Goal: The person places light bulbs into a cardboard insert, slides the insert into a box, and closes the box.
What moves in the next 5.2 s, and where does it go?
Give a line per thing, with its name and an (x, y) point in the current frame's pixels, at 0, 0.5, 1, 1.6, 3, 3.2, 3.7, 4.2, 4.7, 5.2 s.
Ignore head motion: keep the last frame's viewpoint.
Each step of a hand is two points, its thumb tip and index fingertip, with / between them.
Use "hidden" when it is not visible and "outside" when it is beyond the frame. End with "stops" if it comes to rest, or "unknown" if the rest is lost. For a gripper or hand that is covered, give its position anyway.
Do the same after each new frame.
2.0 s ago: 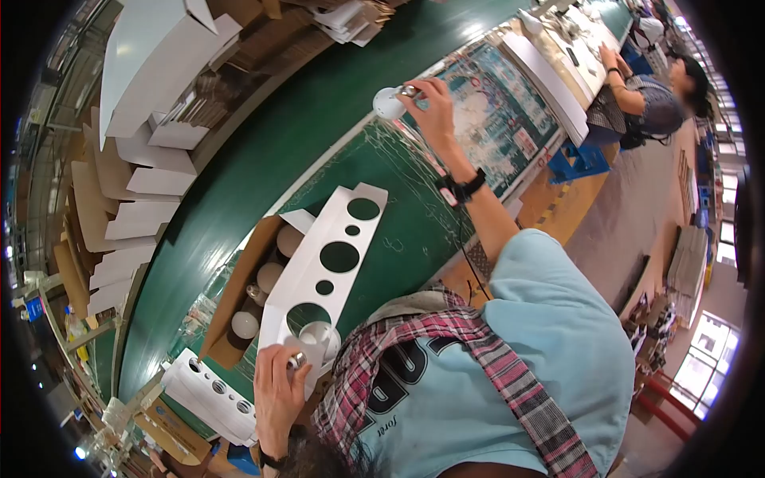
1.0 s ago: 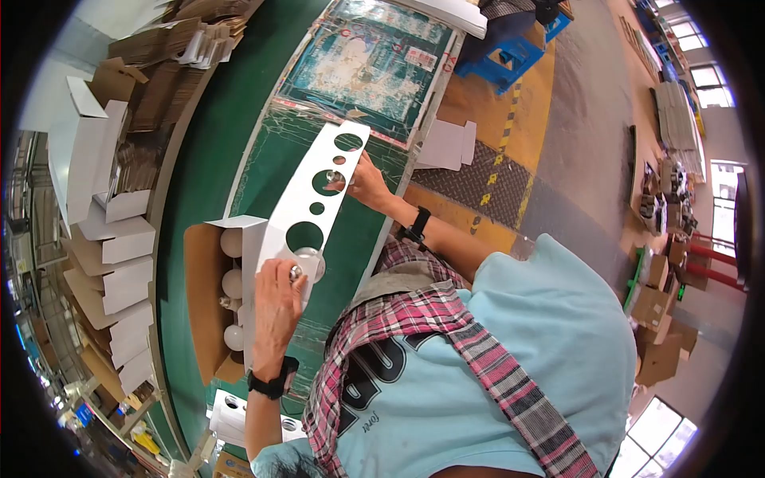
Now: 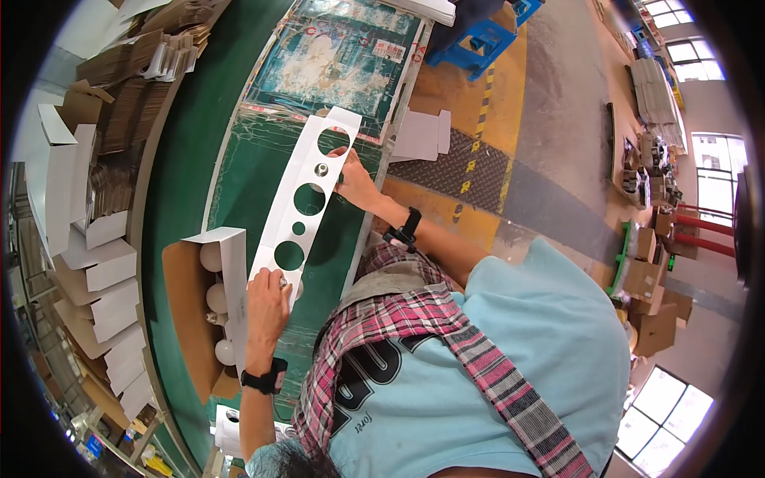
white cardboard insert with holes: (305, 212) (303, 212) (304, 216) (296, 224) (201, 342) (199, 345) (202, 336) (204, 335) (200, 335) (213, 324)
white light bulb: (292, 287) (281, 281) hidden hidden (219, 384) (218, 385) (221, 383) (217, 380) (213, 385) hidden
white light bulb: (323, 171) (326, 169) (327, 168) (312, 180) (200, 310) (195, 310) (200, 292) (206, 290) stops
left hand: (289, 288)/(281, 278) (286, 283)/(277, 275) (291, 287)/(281, 279) (289, 289)/(280, 281) (219, 396)/(209, 392) (218, 399)/(209, 394) (219, 394)/(210, 386) (215, 395)/(207, 385) (213, 398)/(202, 388) (227, 379)/(222, 372)
right hand: (327, 185)/(324, 163) (324, 183)/(325, 163) (321, 181)/(326, 161) (326, 175)/(316, 157) (205, 307)/(196, 301) (199, 307)/(194, 300) (204, 295)/(198, 288) (210, 290)/(204, 285) (205, 288)/(199, 283) (211, 284)/(206, 281)

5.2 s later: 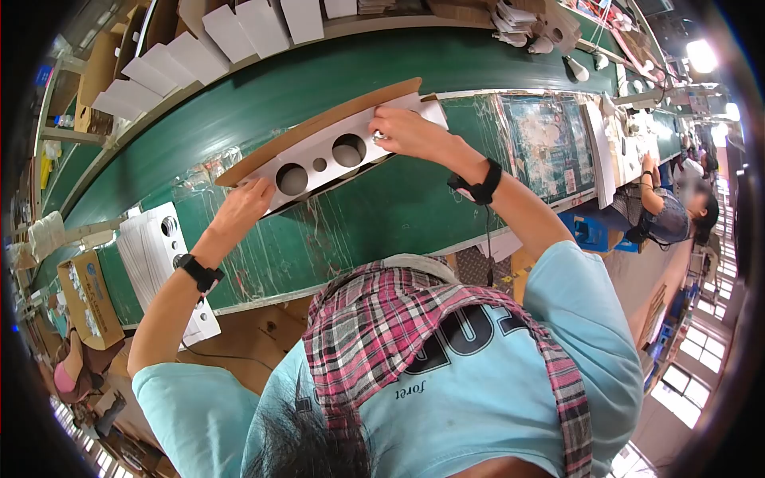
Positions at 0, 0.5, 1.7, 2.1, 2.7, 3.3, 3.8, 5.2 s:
white cardboard insert with holes: (331, 159) (330, 164) (329, 164) (329, 166) (332, 161) (340, 159) (330, 162) (197, 116)
long cardboard box: (329, 153) (329, 153) (329, 153) (329, 153) (329, 153) (337, 153) (329, 154) (198, 113)
white light bulb: hidden hidden hidden hidden (264, 195) (264, 195) (262, 191) (147, 152)
white light bulb: (378, 136) (373, 143) (374, 143) (373, 144) (185, 94) stops
left hand: (257, 203)/(266, 193) (266, 203)/(270, 192) (306, 166)/(289, 145) (311, 155)/(302, 146) (322, 164)/(324, 145) (322, 176)/(323, 163) (258, 212)/(262, 206) (162, 166)/(155, 156)
right hand: (382, 141)/(378, 133) (379, 147)/(374, 139) (376, 148)/(373, 139) (375, 149)/(373, 139) (384, 144)/(379, 132) (418, 120)/(415, 116) (422, 143)/(422, 139) outside

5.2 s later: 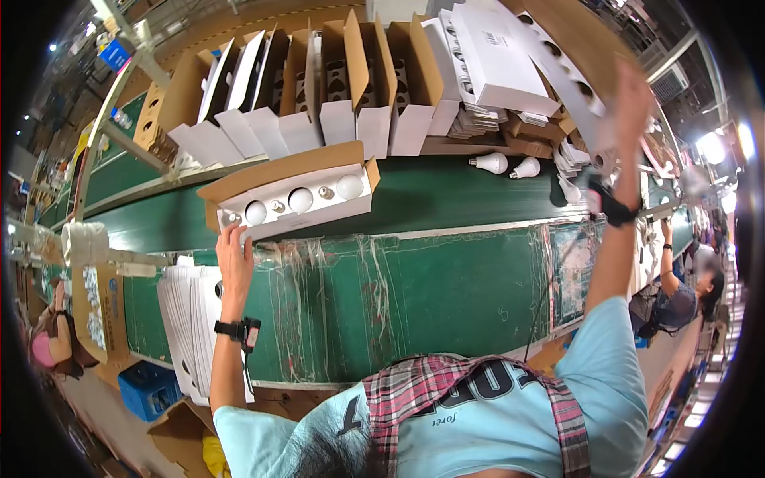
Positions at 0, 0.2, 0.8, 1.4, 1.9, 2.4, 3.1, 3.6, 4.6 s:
white cardboard insert with holes: (294, 202) (289, 203) (217, 212) stops
long cardboard box: (293, 197) (288, 197) (220, 210) stops
white light bulb: (233, 219) (228, 219) (213, 219) (213, 219) (213, 219) (213, 219) (213, 219) (213, 219) hidden
long cardboard box: (574, 78) (601, 126) (410, 271) (407, 277) (411, 275) (397, 275) (402, 282) (397, 281) (410, 279)
white light bulb: (490, 163) (490, 163) (490, 163) (490, 163) (448, 165) (483, 246) (418, 303) (371, 288) (381, 283)
left hand: (246, 239)/(241, 226) (240, 220)/(237, 211) (290, 284)/(294, 262) (283, 297)/(278, 285) (367, 308)/(371, 300) (430, 290)/(423, 250) (371, 326)/(369, 299) (342, 320)/(352, 305) (382, 312)/(389, 296)
right hand: (620, 72)/(620, 69) (704, 175)/(700, 163) (498, 227)/(485, 224) (496, 217)/(488, 216) (454, 158)/(462, 163) (498, 267)/(517, 227) (429, 326)/(422, 287) (364, 300)/(379, 276) (455, 164)/(463, 157)

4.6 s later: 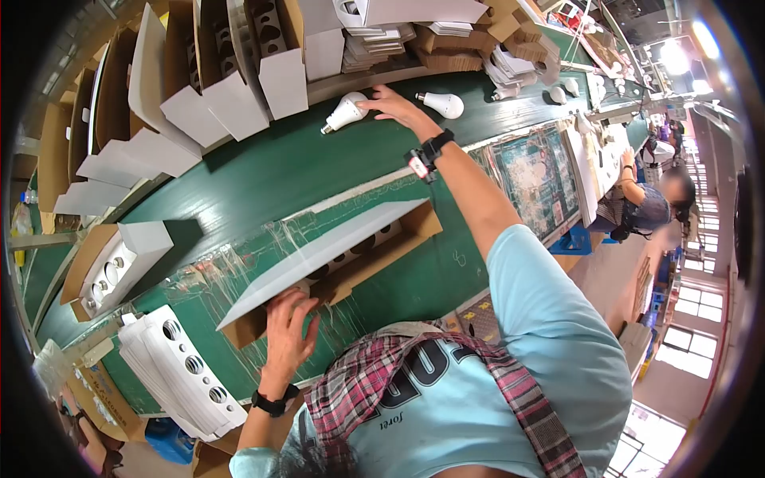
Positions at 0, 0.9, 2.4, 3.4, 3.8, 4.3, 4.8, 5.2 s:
long cardboard box: (332, 270) (325, 274) (336, 271) (347, 294) (327, 276) (329, 266) stops
white light bulb: (347, 111) (366, 269) (347, 258) stops
white light bulb: (442, 104) (442, 104) (388, 117) (406, 305) (417, 231) (387, 224) (397, 228) (397, 228)
white light bulb: hidden (483, 122) (483, 122) (483, 122) (483, 122) (483, 122) (434, 114) (416, 118)
left hand: (313, 319)/(312, 303) (322, 304)/(331, 287) (355, 294)/(365, 268) (387, 328)/(383, 287) (334, 310)/(328, 279) (311, 303)/(319, 291) stops
right hand: (356, 105)/(368, 90) (371, 284)/(375, 247) (395, 135)/(405, 99) (432, 340)/(427, 286) (423, 262)/(427, 218) (392, 245)/(395, 221) (434, 123)/(430, 110) (417, 125)/(411, 111)

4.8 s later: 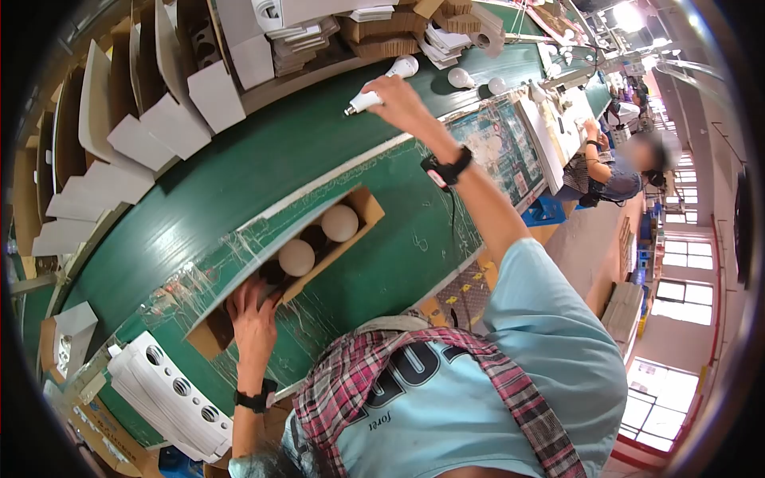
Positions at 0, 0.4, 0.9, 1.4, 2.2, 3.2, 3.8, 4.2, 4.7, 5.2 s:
long cardboard box: (287, 269) (287, 267) (287, 270) (270, 298) (269, 282) (341, 299) stops
white light bulb: (366, 102) (356, 108) (408, 145) (284, 358) (255, 292) (314, 311) stops
white light bulb: (403, 68) (403, 68) (403, 68) (403, 68) (403, 68) (358, 105) (429, 152) (384, 309) (338, 408) (370, 392)
white cardboard insert with holes: hidden hidden hidden (179, 395) (179, 395) (179, 395) (186, 382) (197, 381) (177, 317) (239, 253)
left hand: (272, 308)/(275, 296) (273, 307)/(275, 296) (288, 322)/(280, 299) (287, 344)/(275, 303) (252, 333)/(257, 318) (216, 399)/(198, 398) (241, 422)/(217, 426) (236, 435)/(226, 431) (263, 415)/(246, 403) (297, 390)/(293, 378)
right hand: (369, 111)/(363, 98) (358, 116)/(351, 103) (421, 159)/(427, 133) (337, 340)/(324, 326) (278, 286)/(277, 280) (353, 114)/(368, 103) (429, 173)/(433, 145) (398, 321)/(372, 273) (356, 391)/(316, 368) (344, 334)/(327, 360)

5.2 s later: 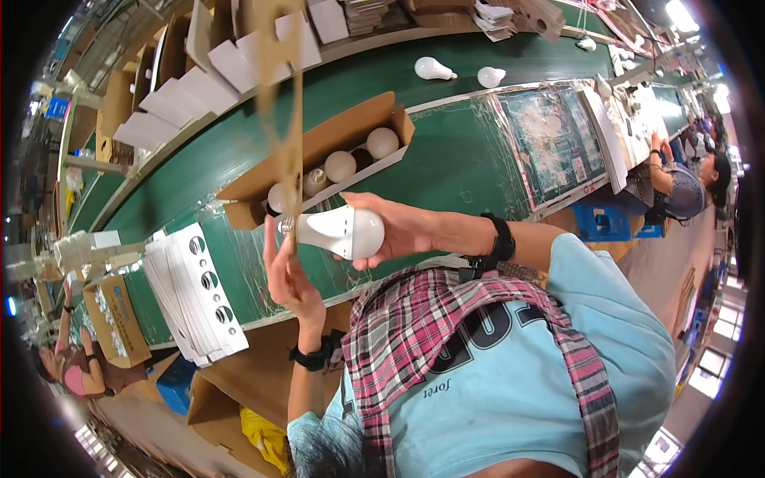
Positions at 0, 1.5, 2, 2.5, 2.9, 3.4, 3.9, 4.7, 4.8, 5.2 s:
white light bulb: (338, 232) (380, 231) (402, 225) (407, 227) (396, 233) (388, 216) (387, 216) (240, 219) (237, 218) (243, 215)
white light bulb: (434, 69) (435, 87) (487, 160) (480, 160) (472, 156) (473, 153) (478, 156) (336, 158) (329, 153) (338, 151)
white cardboard insert with holes: (282, 119) (304, 74) (432, 128) (437, 133) (433, 181) (434, 176) (437, 178) (303, 172) (299, 170) (307, 168)
left hand: (288, 254)/(288, 234) (336, 245)/(320, 237) (365, 229)/(357, 219) (377, 230)/(368, 220) (381, 232)/(378, 222) (380, 222)/(378, 210) (381, 222)/(378, 210) (236, 224)/(233, 215) (234, 223)/(230, 214) (243, 216)/(240, 206)
right hand: (345, 197)/(327, 234) (434, 102)/(435, 89) (484, 173)/(482, 158) (468, 175)/(465, 156) (459, 167)/(456, 146) (483, 176)/(480, 163) (467, 166)/(465, 155) (344, 159)/(344, 147) (339, 155)/(339, 143) (345, 151)/(349, 140)

